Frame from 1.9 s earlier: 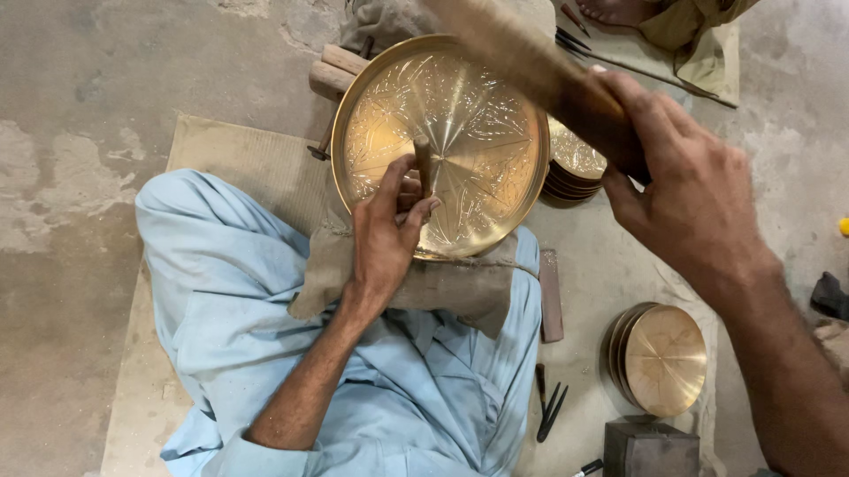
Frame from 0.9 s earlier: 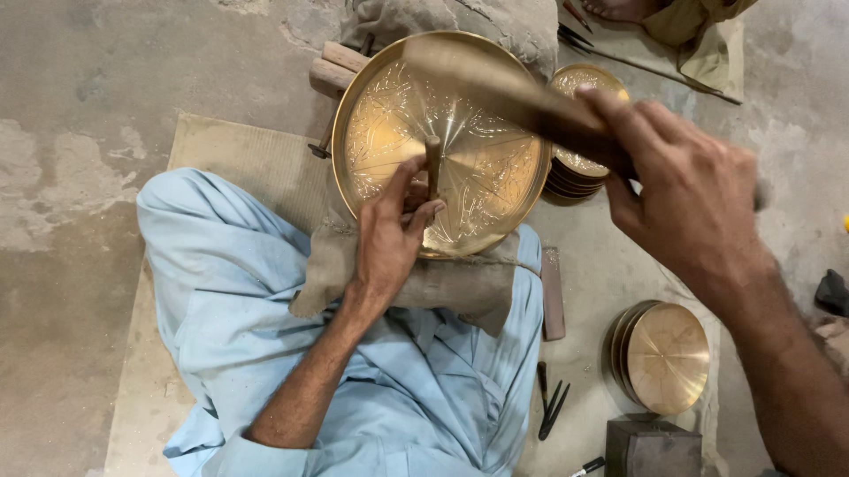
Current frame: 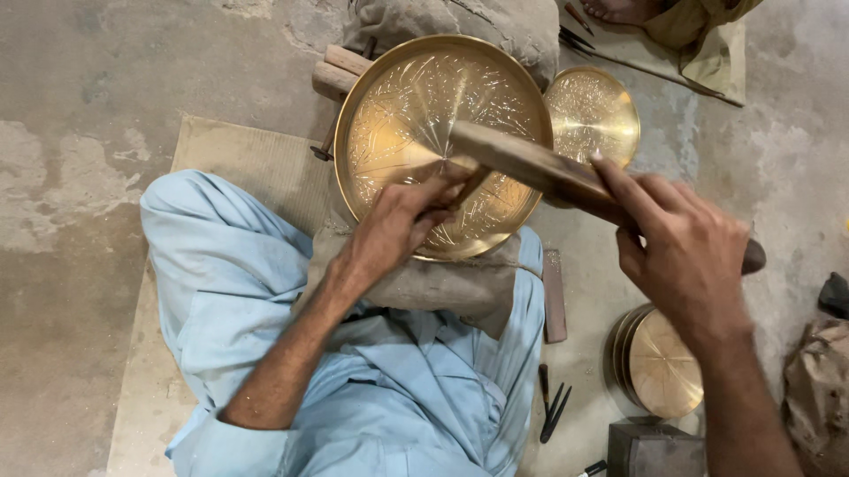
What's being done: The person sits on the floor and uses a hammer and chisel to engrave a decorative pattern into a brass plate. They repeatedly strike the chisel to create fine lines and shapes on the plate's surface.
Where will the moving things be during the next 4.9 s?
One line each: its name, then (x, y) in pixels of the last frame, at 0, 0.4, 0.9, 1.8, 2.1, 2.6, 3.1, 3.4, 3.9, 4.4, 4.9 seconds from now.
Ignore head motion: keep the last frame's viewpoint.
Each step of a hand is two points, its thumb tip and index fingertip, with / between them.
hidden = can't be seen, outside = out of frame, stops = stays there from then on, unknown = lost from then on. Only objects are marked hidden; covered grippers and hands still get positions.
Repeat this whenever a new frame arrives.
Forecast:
large engraved brass plate: (443, 147) (443, 147) (487, 181) (473, 161) stops
slim metal chisel: (467, 187) (417, 171) (285, 207) (437, 171) (494, 192) (513, 207) (511, 213) (511, 211) (509, 203) stops
wooden bat-shaped mallet: (590, 192) (612, 227) (589, 213) (630, 183) (603, 302) (609, 285) (595, 262) (598, 257) (616, 250) (615, 244) (608, 241)
left hand: (445, 214)/(470, 166) (420, 194)/(420, 147) (313, 237)/(281, 198) (438, 212)/(437, 143) (471, 218)/(503, 170) (481, 221)/(521, 200) (476, 221)/(520, 202) (477, 218)/(520, 202) (475, 219)/(516, 190) (472, 218)/(511, 184) (467, 221)/(506, 188)
right hand: (626, 220)/(625, 159) (604, 274)/(626, 230) (550, 247)/(571, 235) (569, 227)/(594, 203) (530, 311)/(548, 307) (563, 313)/(586, 289) (590, 298)/(625, 259) (598, 291)/(634, 246) (605, 286)/(643, 235) (607, 282)/(637, 228) (603, 282)/(631, 227)

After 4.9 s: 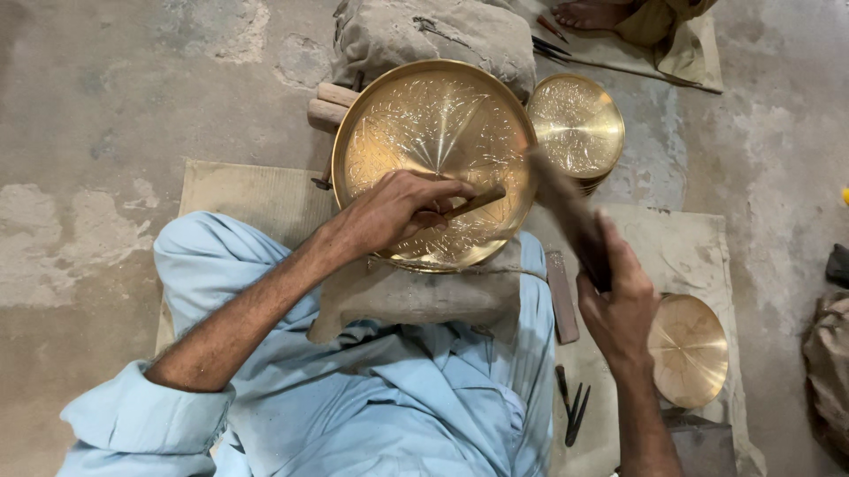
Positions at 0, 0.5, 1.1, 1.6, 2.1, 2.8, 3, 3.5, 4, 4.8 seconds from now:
wooden bat-shaped mallet: (581, 232) (573, 237) (610, 256) (564, 258) (562, 256) (581, 260) (610, 240) (613, 241) (584, 287) (562, 262)
left hand: (441, 226)/(474, 191) (440, 226)/(472, 192) (437, 229)/(475, 200) (445, 222)/(482, 199) (448, 222)/(485, 206) (447, 222)/(479, 196) (448, 225)/(479, 195) (443, 229)/(475, 201) (447, 223)/(477, 186) (447, 228)/(484, 203)
right hand: (583, 272)/(600, 216) (580, 274)/(595, 218) (573, 287)/(607, 238) (557, 299)/(586, 250) (578, 293)/(598, 244) (581, 282)/(606, 230) (578, 283)/(611, 228) (575, 284)/(597, 241) (555, 317)/(582, 279) (553, 295)/(577, 284)

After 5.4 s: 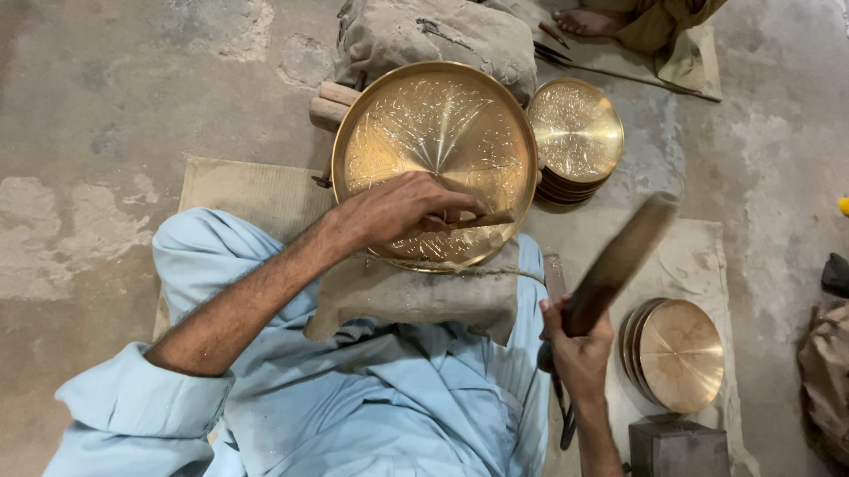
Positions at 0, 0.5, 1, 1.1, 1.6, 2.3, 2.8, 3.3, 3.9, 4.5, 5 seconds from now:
slim metal chisel: (480, 223) (478, 228) (465, 198) (459, 186) (460, 193) (454, 188) (460, 191) (461, 194) (446, 185) (464, 196) (461, 191)
wooden bat-shaped mallet: (608, 278) (607, 295) (552, 299) (564, 287) (584, 235) (596, 202) (588, 228) (605, 211) (578, 215) (585, 225) (574, 226)
left hand: (450, 226)/(481, 211) (443, 225)/(480, 212) (446, 217)/(476, 192) (442, 214)/(461, 178) (439, 220)/(460, 176) (439, 216)/(453, 173) (436, 216)/(461, 176) (440, 217)/(461, 175) (435, 213)/(446, 171) (441, 218)/(470, 178) (440, 211)/(463, 172)
right hand: (543, 305)/(563, 297) (538, 309)/(555, 304) (530, 322)/(552, 304) (535, 322)/(558, 302) (575, 283)/(606, 236) (594, 252)/(607, 181) (585, 269)/(602, 210) (599, 259)/(608, 193) (600, 250)/(592, 184) (585, 268)/(605, 211) (592, 267)/(592, 203)

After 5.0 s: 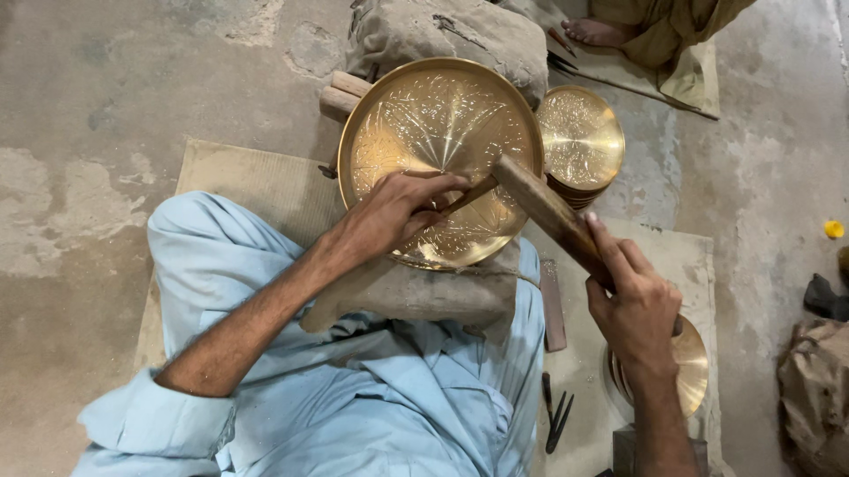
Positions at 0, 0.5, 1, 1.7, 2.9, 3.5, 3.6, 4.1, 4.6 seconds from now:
slim metal chisel: (468, 197) (472, 204) (475, 211) (464, 200) (470, 215) (447, 181) (431, 162) (448, 176) (502, 218)
wooden bat-shaped mallet: (577, 238) (574, 244) (588, 253) (573, 240) (575, 255) (564, 243) (567, 226) (574, 153) (583, 314)
left hand: (446, 216)/(472, 178) (441, 225)/(473, 187) (443, 227)/(478, 201) (438, 225)/(463, 183) (441, 233)/(470, 205) (430, 208)/(454, 168) (420, 194)/(434, 150) (438, 217)/(450, 165) (473, 235)/(508, 207)
right hand: (591, 280)/(597, 218) (584, 282)/(595, 223) (588, 289)/(609, 235) (588, 276)/(593, 220) (578, 293)/(595, 238) (551, 277)/(573, 243) (533, 263)/(551, 249) (527, 196)/(554, 171) (522, 315)/(538, 314)

